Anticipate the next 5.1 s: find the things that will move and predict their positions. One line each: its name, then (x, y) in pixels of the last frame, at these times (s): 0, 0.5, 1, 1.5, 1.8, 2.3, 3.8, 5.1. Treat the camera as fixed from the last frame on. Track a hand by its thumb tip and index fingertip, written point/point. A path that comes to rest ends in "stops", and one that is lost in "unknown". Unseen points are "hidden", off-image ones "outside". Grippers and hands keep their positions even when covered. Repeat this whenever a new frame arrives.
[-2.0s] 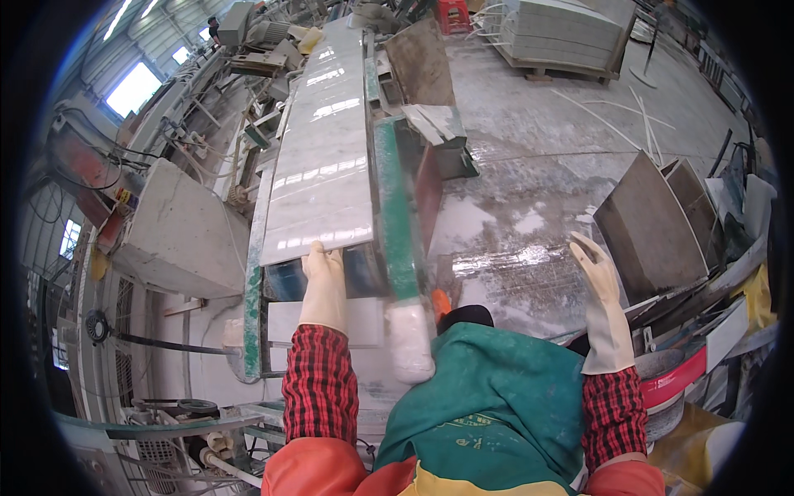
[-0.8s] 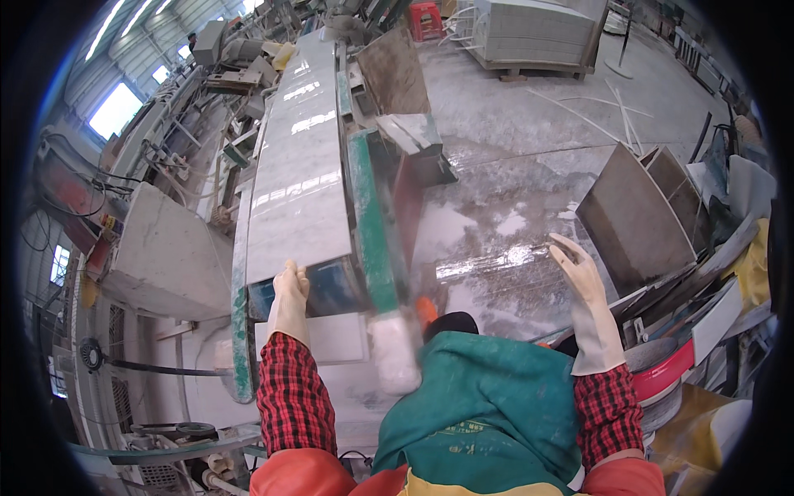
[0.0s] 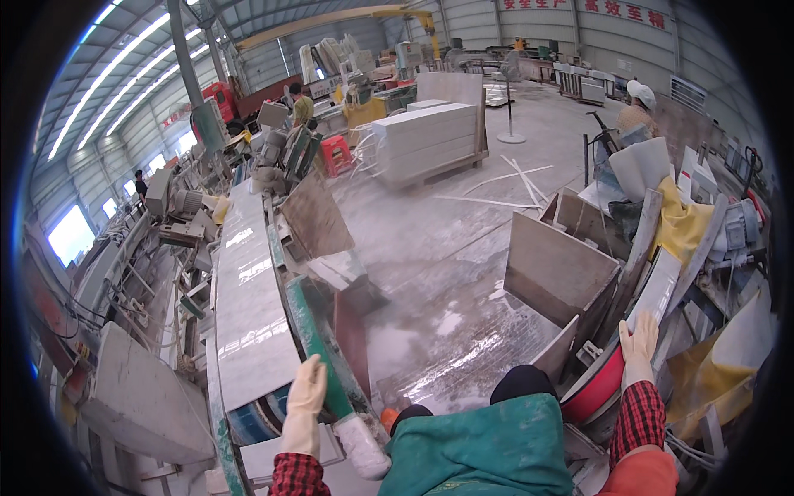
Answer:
white marble tile: (649, 310) (649, 310) (649, 310) (634, 326) (636, 329) (573, 260) (469, 290) (262, 408)
left hand: (322, 371)/(317, 361) (350, 372)/(345, 357) (344, 370)/(337, 358) (347, 371)/(341, 363) (350, 369)/(345, 363) (348, 371)/(343, 366) (432, 304)/(436, 303) (263, 416)/(255, 410)
right hand: (623, 322)/(638, 310) (629, 319)/(639, 317) (627, 326)/(642, 313) (616, 348)/(640, 331) (622, 346)/(643, 332) (580, 266)/(585, 266) (447, 339)/(453, 309) (467, 324)/(471, 313)

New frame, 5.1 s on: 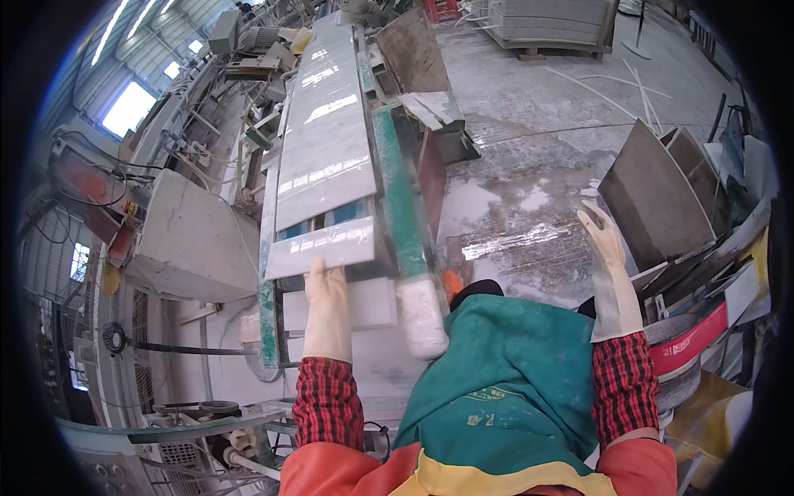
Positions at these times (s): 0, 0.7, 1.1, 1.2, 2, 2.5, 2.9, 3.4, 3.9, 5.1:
white marble tile: (320, 248) (327, 228) (328, 226) (327, 228) (325, 231) (330, 217) stops
left hand: (319, 257)/(312, 248) (325, 230)/(324, 224) (328, 228)/(336, 230) (330, 231)/(340, 239) (316, 229)/(326, 242) (431, 221)/(428, 201) (416, 219)/(413, 202) (416, 218)/(413, 202) (418, 217)/(417, 204) (422, 216)/(421, 205)
right hand: (581, 213)/(585, 202) (579, 213)/(583, 201) (574, 213)/(578, 201) (572, 214)/(575, 202) (694, 268)/(707, 261) (716, 301)/(717, 309) (716, 302)/(726, 305) (714, 302)/(724, 304) (711, 305)/(721, 307) (705, 311)/(715, 312)

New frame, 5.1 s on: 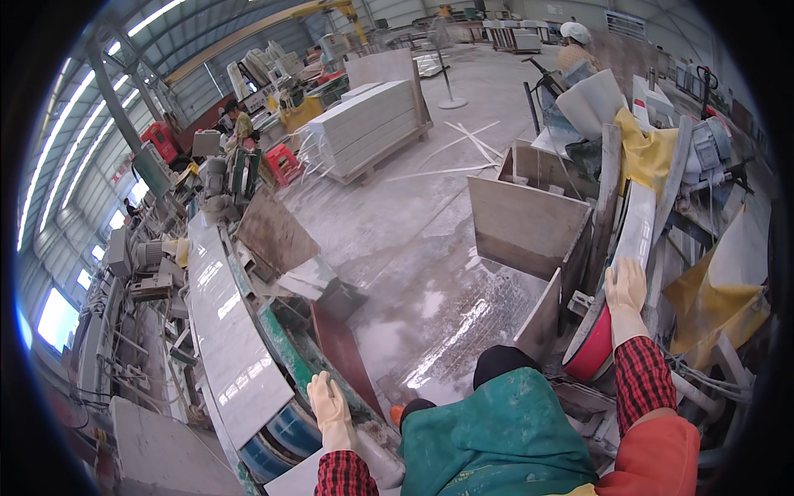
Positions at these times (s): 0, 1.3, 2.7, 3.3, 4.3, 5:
white marble tile: (630, 258) (631, 224) (427, 291) (323, 337) (268, 423) (274, 426)
left hand: (332, 383)/(327, 375) (335, 380)/(333, 376) (439, 306)/(437, 306) (319, 349)/(322, 336) (276, 423)/(266, 422) (269, 425)/(285, 432)
right hand: (613, 270)/(623, 260) (629, 229)/(631, 226) (445, 325)/(439, 305) (455, 291)/(450, 280) (446, 309)/(441, 301) (442, 312)/(438, 303)

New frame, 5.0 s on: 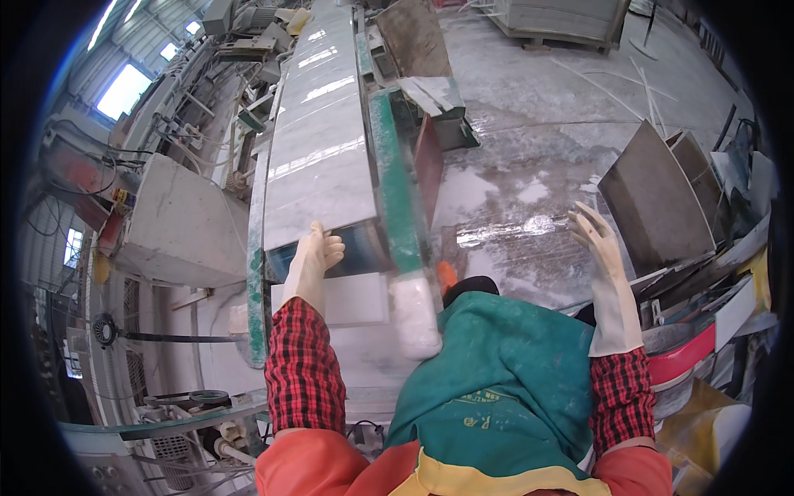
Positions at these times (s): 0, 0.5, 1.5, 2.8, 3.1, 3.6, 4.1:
left hand: (316, 220)/(328, 235) (358, 210)/(363, 229) (415, 223)/(412, 200) (417, 223)/(414, 200) stops
right hand: (580, 216)/(577, 203) (633, 216)/(629, 204) (714, 317)/(722, 321) (706, 320)/(717, 322) (704, 321)/(715, 322) (701, 324)/(711, 324) (696, 327)/(708, 324)

